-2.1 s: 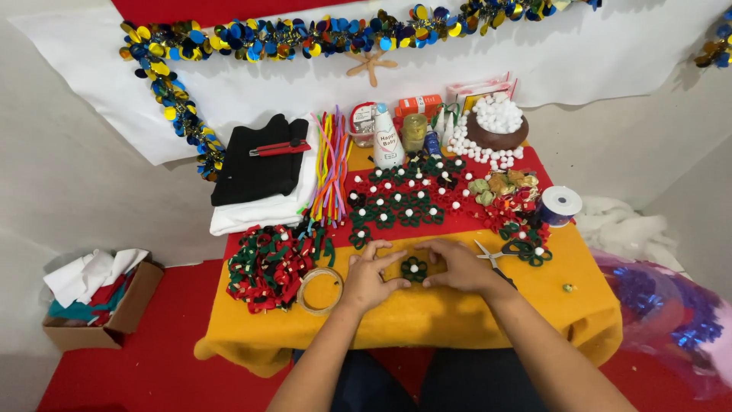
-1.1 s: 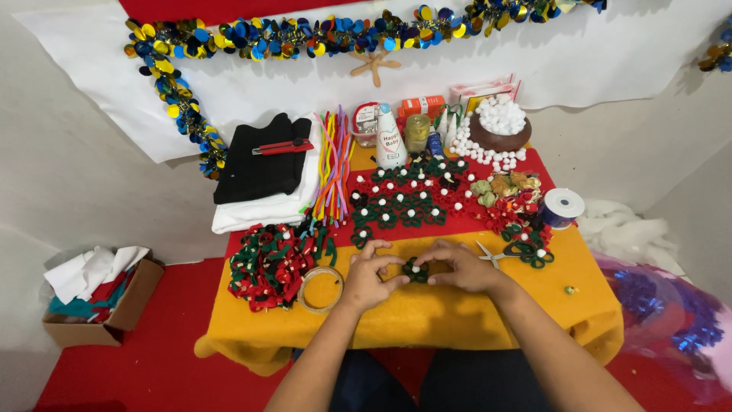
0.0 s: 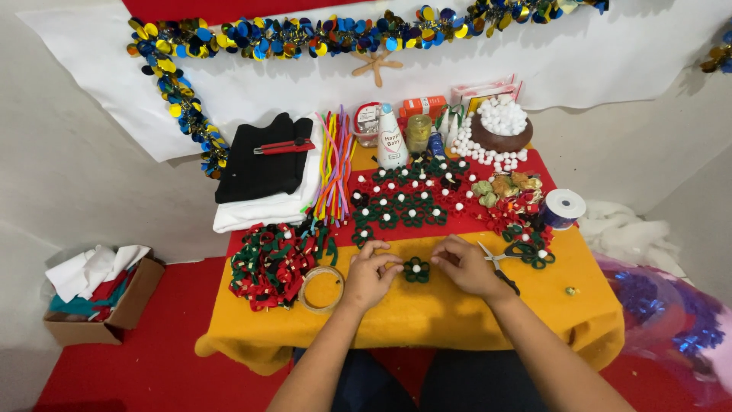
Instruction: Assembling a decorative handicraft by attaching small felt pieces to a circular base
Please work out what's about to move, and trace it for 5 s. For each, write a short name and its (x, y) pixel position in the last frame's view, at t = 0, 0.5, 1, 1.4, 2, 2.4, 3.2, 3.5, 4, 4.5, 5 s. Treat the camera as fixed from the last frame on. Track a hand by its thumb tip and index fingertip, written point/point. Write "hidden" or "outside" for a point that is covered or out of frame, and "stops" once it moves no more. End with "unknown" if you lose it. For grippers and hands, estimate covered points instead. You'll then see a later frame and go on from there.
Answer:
right hand: (430, 262)/(430, 257) (431, 257)/(441, 262) (458, 252)/(448, 230) (460, 251)/(443, 229) (439, 252)/(445, 256) (439, 251)/(448, 260) (437, 251)/(446, 258) (436, 252)/(446, 258) (435, 252)/(444, 259) (431, 257)/(433, 256) (440, 251)/(433, 249)

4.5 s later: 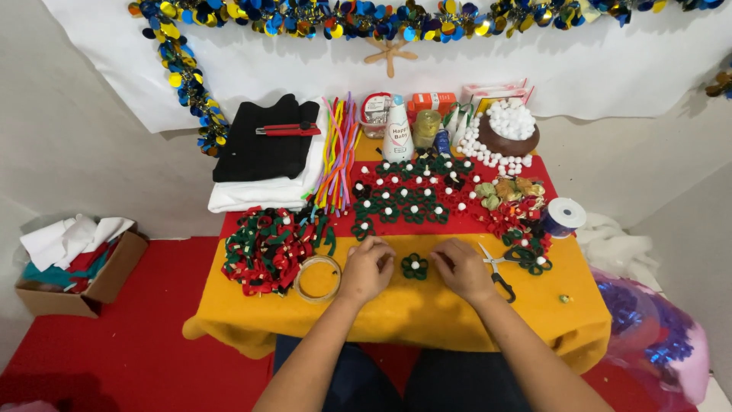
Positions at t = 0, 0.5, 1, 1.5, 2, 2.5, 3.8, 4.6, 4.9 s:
left hand: (390, 260)/(393, 258) (389, 263)/(393, 255) (389, 267)/(391, 255) (412, 288)/(402, 251) (409, 279)/(401, 253) (409, 279)/(401, 253) (409, 281)/(402, 253) (407, 274)/(405, 256) (407, 275)/(405, 256)
right hand: (431, 255)/(433, 253) (440, 250)/(434, 246) (442, 258)/(436, 253) (421, 288)/(423, 249) (419, 283)/(419, 253) (421, 283)/(422, 261) stops

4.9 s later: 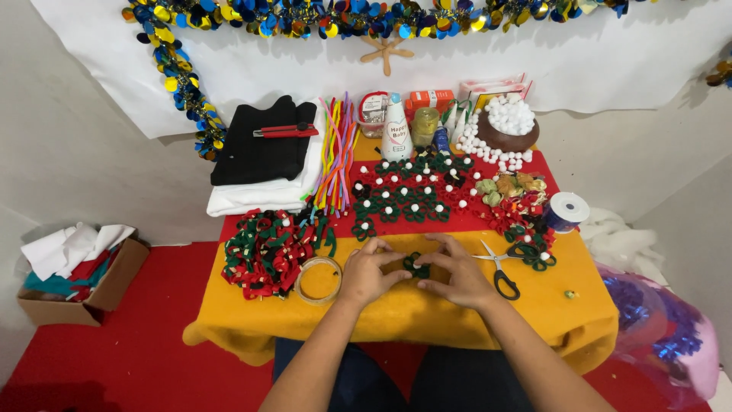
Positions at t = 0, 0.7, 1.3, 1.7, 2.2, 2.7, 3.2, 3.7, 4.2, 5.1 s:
right hand: (418, 285)/(418, 263) (422, 278)/(420, 261) (438, 263)/(430, 245) (429, 263)/(416, 247) (448, 265)/(432, 246) (431, 285)/(422, 251) (430, 279)/(425, 256) (425, 282)/(423, 257) (421, 281)/(423, 256) (421, 281)/(420, 249)

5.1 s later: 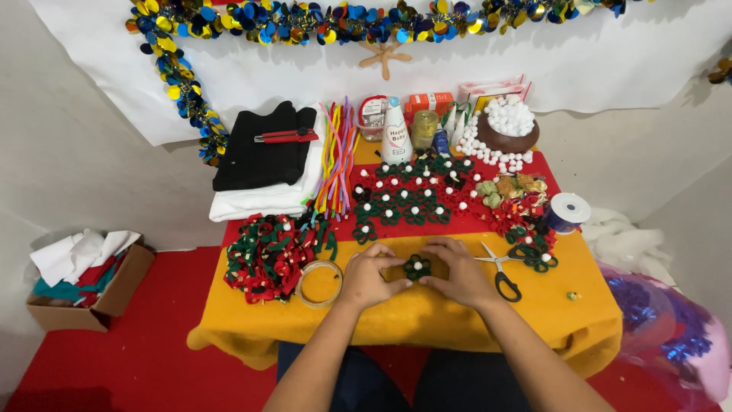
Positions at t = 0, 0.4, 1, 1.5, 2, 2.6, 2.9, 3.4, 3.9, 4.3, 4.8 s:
green felt flower with white center: (417, 268) (418, 267) (418, 268) (418, 268) (418, 268) (418, 268) (418, 268) (415, 269) (414, 260) (392, 233) (391, 236)
left hand: (409, 283)/(405, 261) (408, 281)/(405, 262) (407, 277)/(402, 257) (404, 273)/(404, 258) (402, 272)/(403, 258) (405, 272)/(408, 259) (387, 256)/(393, 248) (362, 249)/(378, 245) (364, 248)/(381, 246) stops
right hand: (422, 283)/(421, 251) (423, 283)/(422, 252) (435, 273)/(436, 249) (433, 276)/(433, 251) (433, 275)/(425, 253) (436, 279)/(417, 253) (420, 285)/(418, 246) (414, 281)/(400, 259) (416, 271)/(403, 258) (397, 241)/(383, 232) (396, 243)/(377, 228)

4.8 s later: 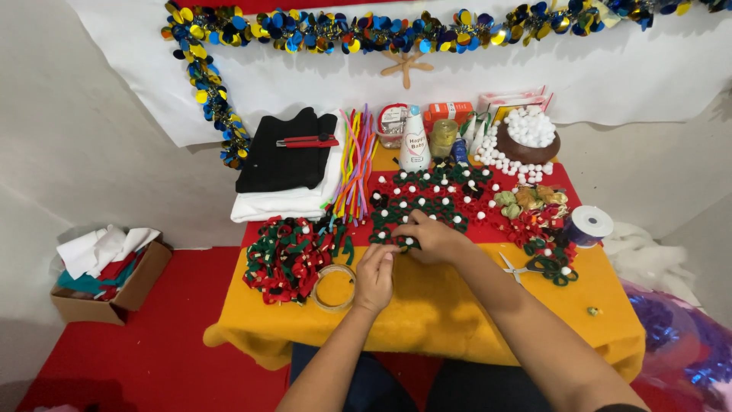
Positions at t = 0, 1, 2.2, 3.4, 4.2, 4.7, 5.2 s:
left hand: (386, 252)/(401, 249) (399, 264)/(394, 255) stops
right hand: (412, 250)/(394, 235) (428, 249)/(426, 235) (428, 253)/(423, 247) (430, 253)/(420, 234) (428, 255)/(413, 235) (427, 255)/(412, 237) (427, 256)/(411, 246)

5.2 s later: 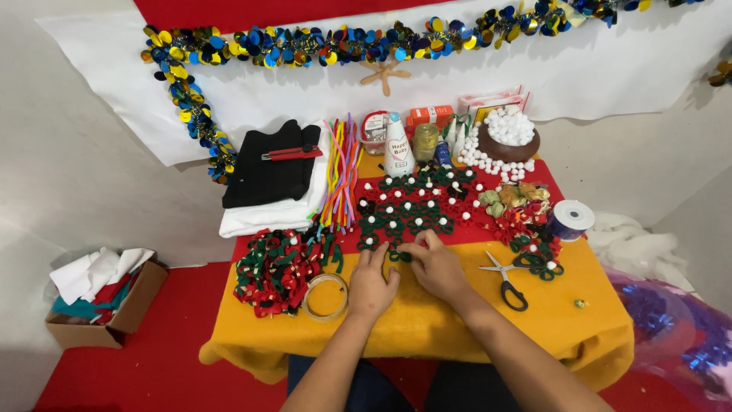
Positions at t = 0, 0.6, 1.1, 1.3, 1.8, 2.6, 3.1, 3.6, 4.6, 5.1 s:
left hand: (391, 271)/(387, 244) (395, 273)/(386, 248) (393, 270)/(387, 256) (393, 269)/(387, 256) (394, 268)/(391, 261) (385, 269)/(383, 259) (384, 268)/(383, 259) (384, 268)/(384, 259) (398, 274)/(397, 240) (398, 273)/(396, 242)
right hand: (415, 260)/(399, 251) (408, 259)/(399, 239) (422, 254)/(417, 240) (419, 258)/(417, 242) (413, 262)/(411, 242) (397, 268)/(403, 238) (393, 265)/(391, 240) (401, 257)/(403, 239) (423, 250)/(424, 240) (424, 249)/(419, 241)

